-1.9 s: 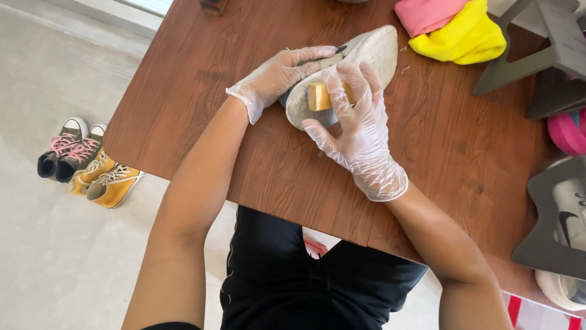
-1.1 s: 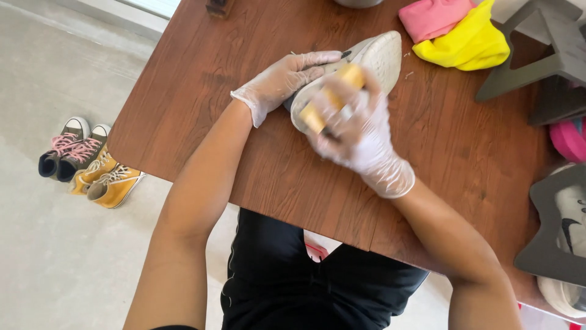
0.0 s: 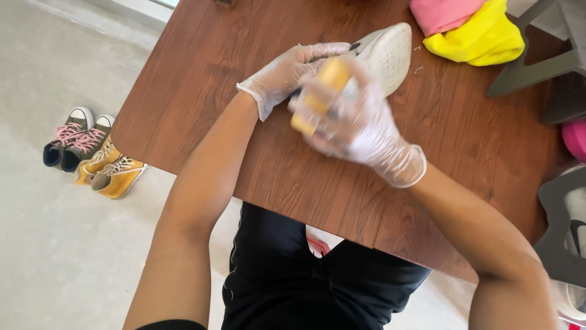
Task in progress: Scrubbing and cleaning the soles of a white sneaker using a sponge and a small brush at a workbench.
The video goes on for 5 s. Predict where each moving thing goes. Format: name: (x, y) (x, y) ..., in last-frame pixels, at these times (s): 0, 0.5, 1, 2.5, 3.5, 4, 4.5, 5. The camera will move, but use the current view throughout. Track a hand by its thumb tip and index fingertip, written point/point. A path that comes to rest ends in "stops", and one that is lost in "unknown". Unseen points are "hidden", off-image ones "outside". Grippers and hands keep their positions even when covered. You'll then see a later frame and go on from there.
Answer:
white sneaker with black swoosh: (362, 64) (367, 57) (356, 70) (355, 68) (355, 59) (355, 61) (355, 63) (349, 80)
wooden brush with blue bristles: (320, 93) (324, 77) (312, 113) (373, 85) (351, 85) (345, 91) (357, 90) (378, 86)
left hand: (335, 65)/(354, 51) (340, 55)/(346, 58) (338, 59)/(351, 47) (342, 57)/(351, 45) (340, 57)/(350, 44) (340, 58)/(351, 45) (340, 55)/(348, 39) (337, 71)/(347, 51)
right hand: (307, 130)/(310, 96) (310, 123)/(328, 66) (297, 135)/(295, 115) (351, 100)/(361, 78) (329, 106)/(343, 81) (325, 108)/(334, 81) (337, 112)/(347, 84) (358, 114)/(366, 91)

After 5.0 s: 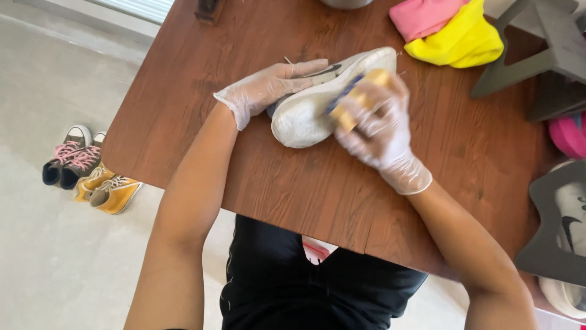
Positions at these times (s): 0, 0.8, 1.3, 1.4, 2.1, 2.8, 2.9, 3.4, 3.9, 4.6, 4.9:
white sneaker with black swoosh: (330, 93) (335, 100) (335, 95) (335, 95) (333, 87) (334, 79) (334, 80) (335, 82) (339, 90) (340, 96) (340, 96)
wooden brush with blue bristles: (357, 98) (397, 66) (395, 78) (380, 89) (344, 114) (337, 115) (328, 121) (355, 111) (402, 96) (419, 97) (400, 100)
left hand: (316, 85)/(327, 66) (316, 86)/(328, 69) (318, 79)/(328, 61) (316, 80)/(327, 58) (323, 74)/(328, 62) (313, 71)/(323, 50) (313, 72)/(322, 50) (317, 71)/(322, 50) (326, 84)/(317, 65) (314, 83)/(330, 34) (333, 63)/(350, 28)
right hand: (340, 126)/(345, 103) (377, 78)/(389, 52) (373, 90)/(389, 63) (359, 102)/(373, 76) (323, 134)/(328, 122) (319, 132)/(326, 114) (312, 138)/(315, 122) (332, 128)/(337, 114) (388, 112)/(404, 85) (447, 85)/(434, 80) (432, 94)/(411, 82)

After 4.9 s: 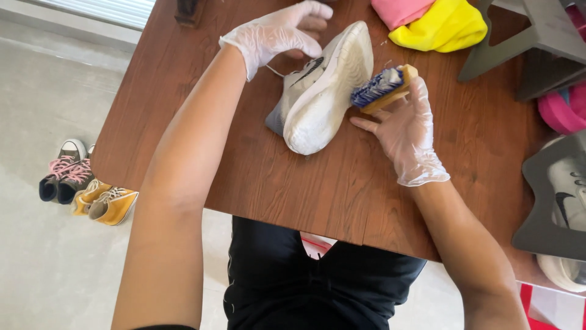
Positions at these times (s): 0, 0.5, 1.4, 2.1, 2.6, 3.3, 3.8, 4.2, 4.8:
white sneaker with black swoosh: (325, 88) (312, 112) (304, 71) (322, 53) (331, 63) (330, 91) (326, 105) (327, 108) (312, 114)
wooden brush with blue bristles: (385, 89) (381, 90) (392, 149) (434, 76) (443, 73) (433, 74) (409, 82) (442, 72) (377, 71)
left hand: (315, 55)/(331, 19) (312, 85)/(318, 81) (292, 50)/(289, 52) (312, 96)/(303, 61) (305, 111)/(316, 81) (298, 53)/(318, 52) (325, 80)/(323, 66) (350, 67)/(312, 83) (331, 70)/(297, 87)
right hand: (415, 81)/(395, 70) (418, 88)/(389, 70) (457, 133)/(398, 123) (479, 76)/(449, 62) (490, 75)/(460, 56) (476, 72)/(450, 60) (446, 77)/(422, 63) (466, 66)/(461, 55) (367, 84)/(373, 76)

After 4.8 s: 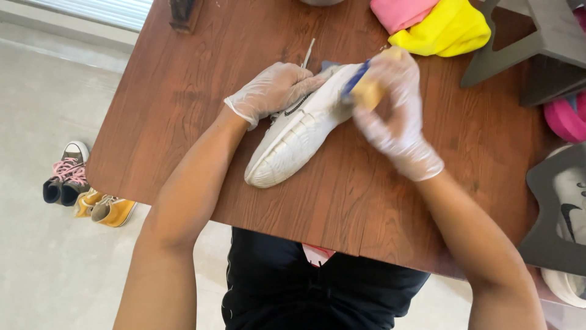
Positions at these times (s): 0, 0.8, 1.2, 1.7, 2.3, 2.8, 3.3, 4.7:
white sneaker with black swoosh: (307, 123) (301, 119) (300, 119) (302, 124) (306, 114) (302, 114) (297, 116) (293, 120)
wooden brush with blue bristles: (372, 81) (363, 76) (353, 82) (360, 67) (371, 60) (358, 75) (343, 93) (333, 78)
left hand: (326, 78)/(292, 95) (323, 76)/(294, 95) (321, 80)/(303, 97) (325, 75)/(294, 95) (318, 69)/(299, 85) (324, 71)/(304, 89) (319, 70)/(297, 89) (315, 82)/(317, 90)
right hand: (362, 95)/(368, 86) (347, 97)/(353, 79) (333, 111)/(346, 77) (339, 89)/(342, 61) (358, 70)/(365, 43) (336, 102)/(347, 75) (324, 113)/(328, 99) (311, 103)/(308, 76)

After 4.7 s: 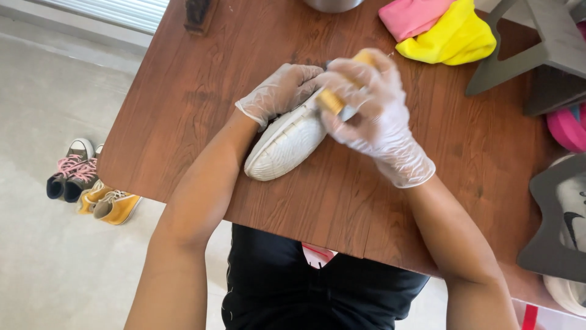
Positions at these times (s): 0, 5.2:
white sneaker with black swoosh: (302, 123) (314, 102)
wooden brush with blue bristles: (344, 82) (281, 170)
left hand: (325, 86)/(326, 94) (326, 59)/(303, 81)
right hand: (322, 106)/(320, 80) (268, 199)/(271, 181)

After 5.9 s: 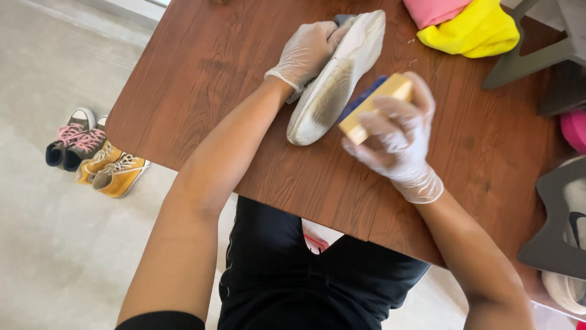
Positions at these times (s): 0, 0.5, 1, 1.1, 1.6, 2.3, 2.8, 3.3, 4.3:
white sneaker with black swoosh: (335, 75) (329, 101) (334, 96) (340, 90) (349, 76) (352, 83) (345, 65) (343, 65) (319, 47)
wooden brush with blue bristles: (375, 108) (436, 69) (414, 46) (419, 52) (408, 102) (427, 93) (464, 83) (457, 83) (412, 85)
left hand: (349, 25)/(325, 52) (361, 58)/(324, 68) (364, 52)/(333, 69) (364, 43)/(334, 64) (345, 34)/(340, 27) (359, 61)/(333, 65) (329, 39)/(312, 39) (344, 95)/(310, 70) (331, 69)/(290, 67)
right hand: (342, 137)/(364, 118) (433, 81)/(452, 54) (400, 54)/(422, 26) (406, 59)/(427, 30) (393, 117)/(411, 93) (419, 102)/(437, 79) (471, 86)/(479, 68) (467, 83)/(468, 72) (419, 85)/(419, 70)

